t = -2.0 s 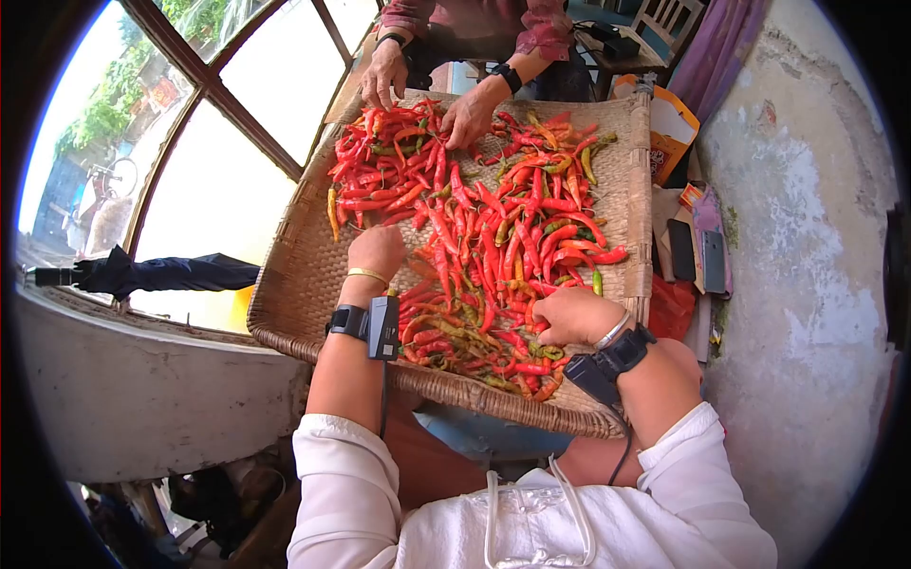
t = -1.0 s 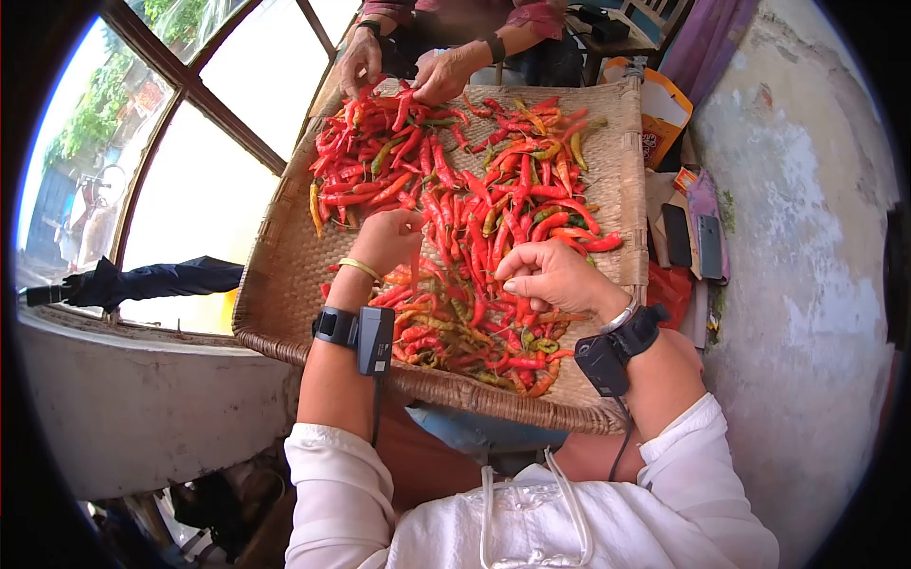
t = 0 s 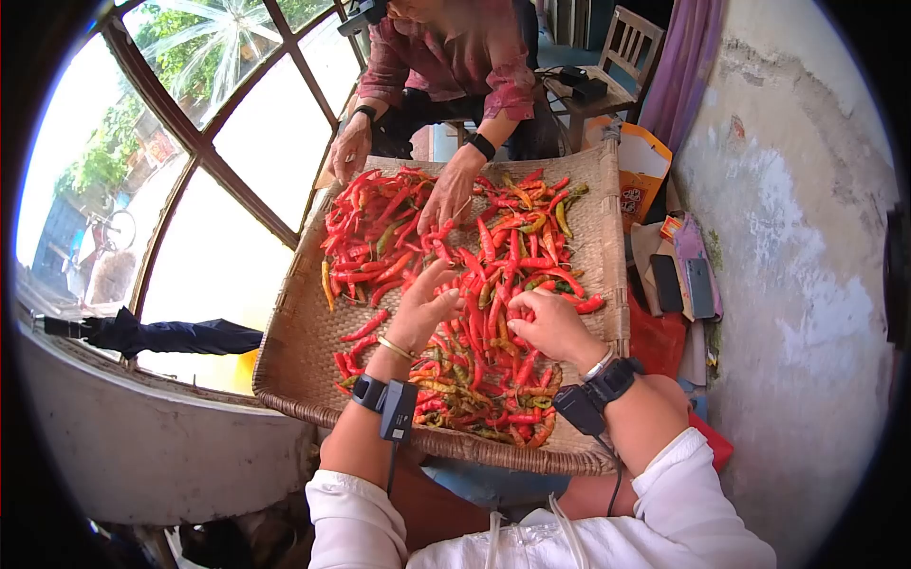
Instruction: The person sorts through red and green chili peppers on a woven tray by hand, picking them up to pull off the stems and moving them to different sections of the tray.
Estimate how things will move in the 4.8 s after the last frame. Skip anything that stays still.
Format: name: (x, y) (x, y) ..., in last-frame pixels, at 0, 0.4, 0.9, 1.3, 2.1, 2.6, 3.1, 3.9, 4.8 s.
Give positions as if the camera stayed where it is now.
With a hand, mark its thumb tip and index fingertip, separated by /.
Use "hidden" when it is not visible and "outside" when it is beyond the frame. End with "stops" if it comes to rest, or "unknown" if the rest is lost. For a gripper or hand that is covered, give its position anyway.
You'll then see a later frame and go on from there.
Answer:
red chili pepper: hidden hidden hidden (531, 367) (456, 283) hidden hidden hidden hidden
slender red chili pepper: hidden hidden hidden hidden hidden hidden hidden (500, 325) (474, 328)
left hand: (454, 287)/(449, 263) (495, 365)/(506, 347) (489, 367)/(490, 356) (510, 366)/(510, 356) (453, 287)/(471, 280) (499, 335)/(489, 311) (441, 270)/(431, 257) (494, 338)/(487, 330) (471, 306)/(473, 301)
right hand: (513, 324)/(515, 305) (529, 366)/(527, 354) (526, 363)/(521, 354) (517, 353)/(512, 348) (534, 287)/(531, 294) (502, 323)/(508, 302) (508, 313)/(508, 304) (494, 333)/(489, 324) (505, 320)/(504, 319)

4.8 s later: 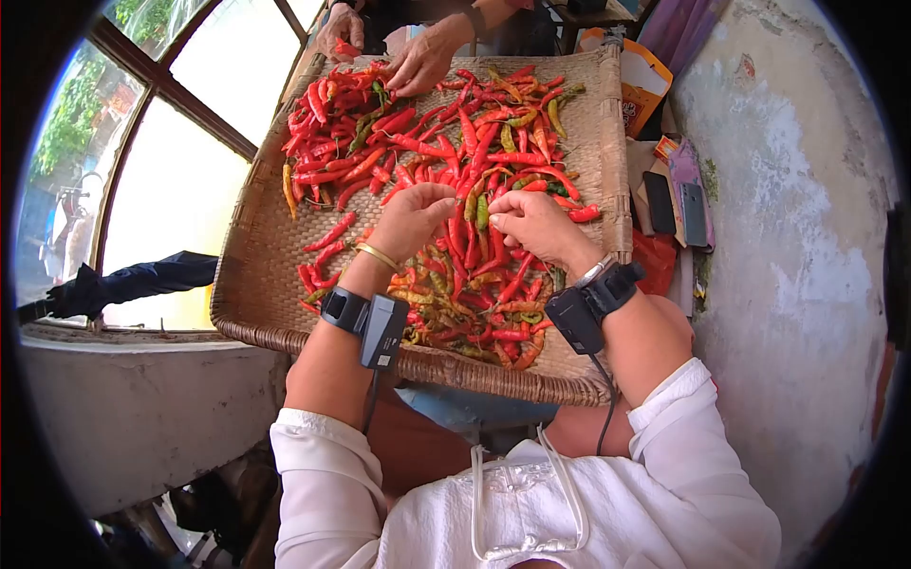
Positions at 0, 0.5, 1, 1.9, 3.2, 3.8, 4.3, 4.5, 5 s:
large red chili pepper: hidden (472, 248) (437, 193) (421, 146) hidden hidden hidden hidden hidden
curved red chili pepper: hidden hidden hidden hidden (487, 335) (485, 308) (454, 246) (471, 222) (475, 222)
left hand: (452, 201)/(454, 197) (471, 272)/(457, 262) (430, 224)/(421, 237) (438, 169)/(439, 155) (406, 152)/(417, 159) (416, 230)/(392, 227) (415, 240)/(395, 223) (415, 231)/(403, 212) (420, 242)/(411, 235)
right hand: (492, 218)/(490, 218) (507, 303)/(503, 285) (512, 314)/(509, 304) (503, 315)/(507, 302) (519, 338)/(517, 323) (518, 302)/(517, 294) (481, 257)/(487, 265) (492, 226)/(484, 228) (494, 224)/(484, 222)

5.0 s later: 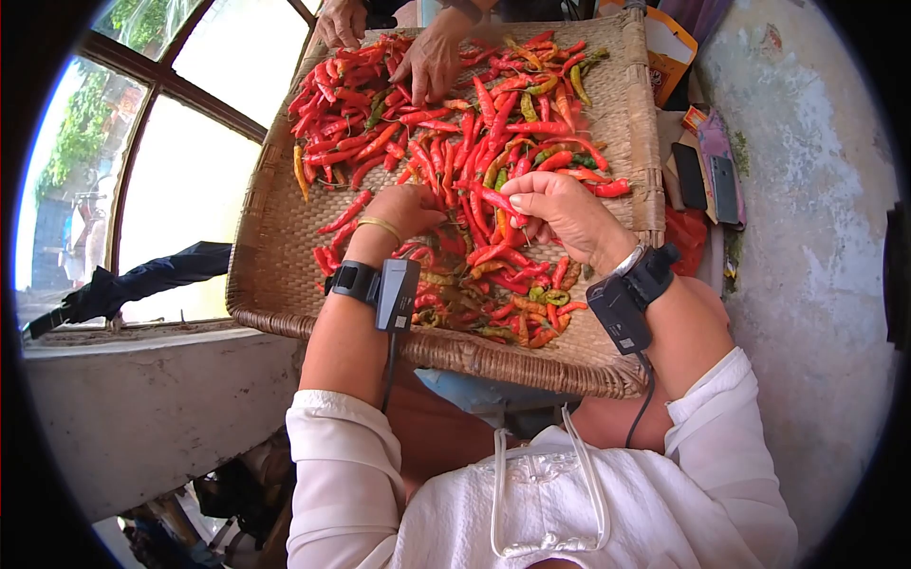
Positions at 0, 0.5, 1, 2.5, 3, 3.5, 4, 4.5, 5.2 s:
curved red chili pepper: (494, 198) (503, 200) (506, 191) hidden (495, 179) hidden hidden hidden hidden
thin red chili pepper: hidden hidden hidden hidden hidden hidden hidden (525, 215) (496, 292)
red chili pepper: hidden hidden hidden hidden hidden hidden hidden (492, 244) (465, 169)
left hand: (438, 219)/(428, 213) (387, 210)/(390, 202) (427, 182)/(416, 170) (425, 202)/(423, 189) (508, 203)/(505, 207) (431, 129)/(422, 108) (490, 266)/(474, 253) (471, 244)/(465, 242) (435, 170)/(433, 168)

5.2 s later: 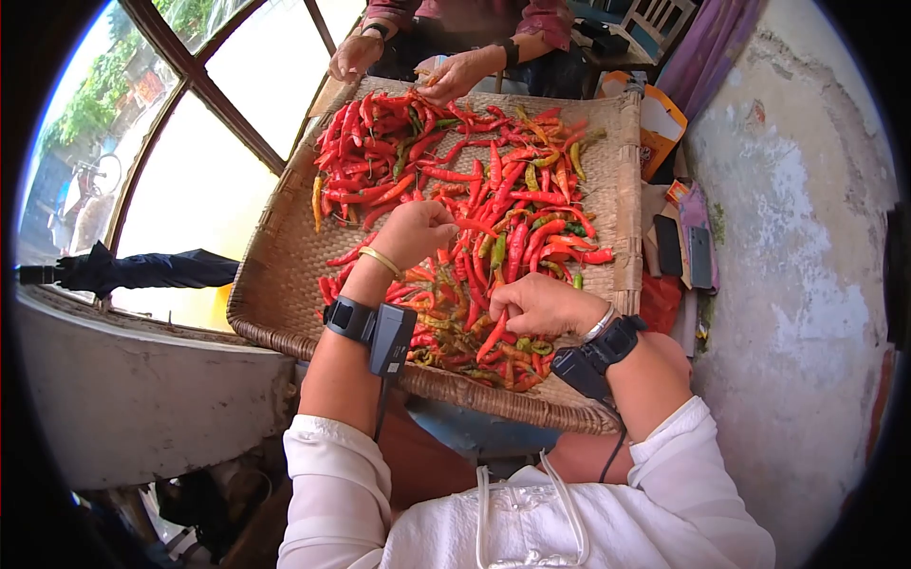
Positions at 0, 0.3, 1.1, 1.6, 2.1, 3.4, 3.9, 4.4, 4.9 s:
thin red chili pepper: (492, 336) (482, 303) hidden hidden hidden hidden hidden hidden hidden
orange chili pepper: hidden hidden hidden hidden hidden (511, 272) (508, 251) hidden hidden
left hand: (451, 224)/(447, 222) (476, 220)/(476, 205) (477, 224)/(479, 225) (477, 228)/(477, 213) (529, 291)/(530, 264) (506, 251)/(508, 230) (488, 252)/(482, 265) (464, 221)/(460, 200) (500, 326)/(501, 308)
right hand: (512, 325)/(503, 319) (505, 306)/(495, 300) (563, 258)/(572, 238) (571, 269)/(573, 254) (535, 288)/(542, 280) (520, 277)/(519, 279) (521, 268)/(521, 278) (521, 313)/(512, 297) (524, 331)/(512, 310)

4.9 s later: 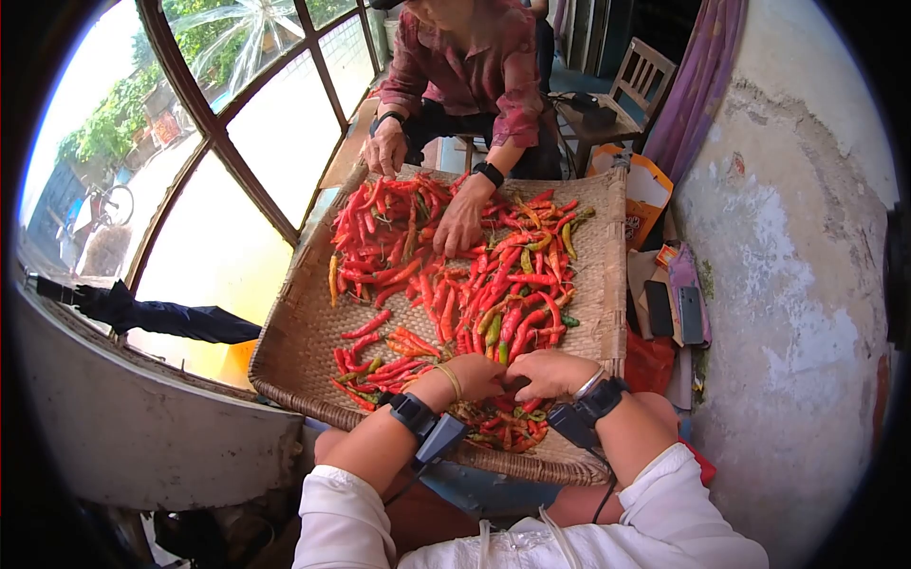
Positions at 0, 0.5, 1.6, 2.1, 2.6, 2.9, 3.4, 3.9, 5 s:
left hand: (498, 394)/(500, 378) (481, 404)/(496, 394) (498, 362)/(502, 360) (480, 310)/(475, 280) (492, 343)/(495, 346) (486, 318)/(489, 314) (509, 361)/(504, 344) (524, 372)/(526, 361) (497, 363)/(500, 336)
right hand: (520, 398)/(510, 380) (526, 382)/(520, 362) (505, 385)/(511, 375) (505, 374)/(499, 374) (526, 317)/(524, 323) (523, 366)/(517, 339) (513, 360)/(511, 357) (520, 333)/(514, 331) (512, 377)/(501, 354)

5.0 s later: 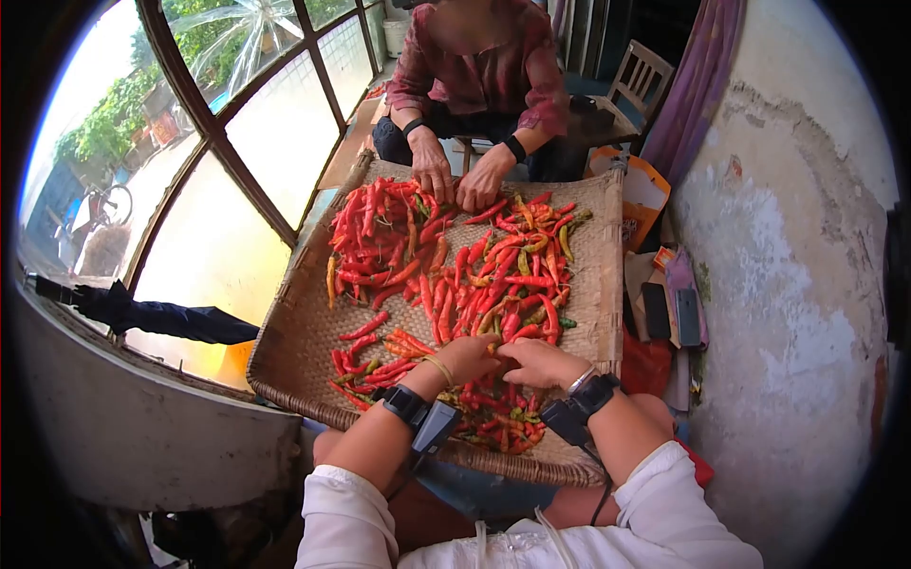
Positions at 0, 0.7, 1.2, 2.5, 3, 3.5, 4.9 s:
orange-red chili pepper: hidden (496, 314) (514, 321) hidden hidden hidden hidden
long red chili pepper: hidden hidden hidden hidden (503, 351) (521, 359) hidden
left hand: (494, 365)/(498, 338) (486, 329)/(482, 341) (488, 317)/(488, 335) (480, 355)/(477, 348) (479, 321)/(482, 292) (497, 361)/(497, 345) (455, 287)/(436, 257)
right hand: (509, 379)/(499, 355) (515, 329)/(511, 319) (497, 369)/(493, 346) (517, 354)/(518, 349) (508, 351)/(502, 347) (515, 340)/(507, 329) (505, 359)/(503, 348)

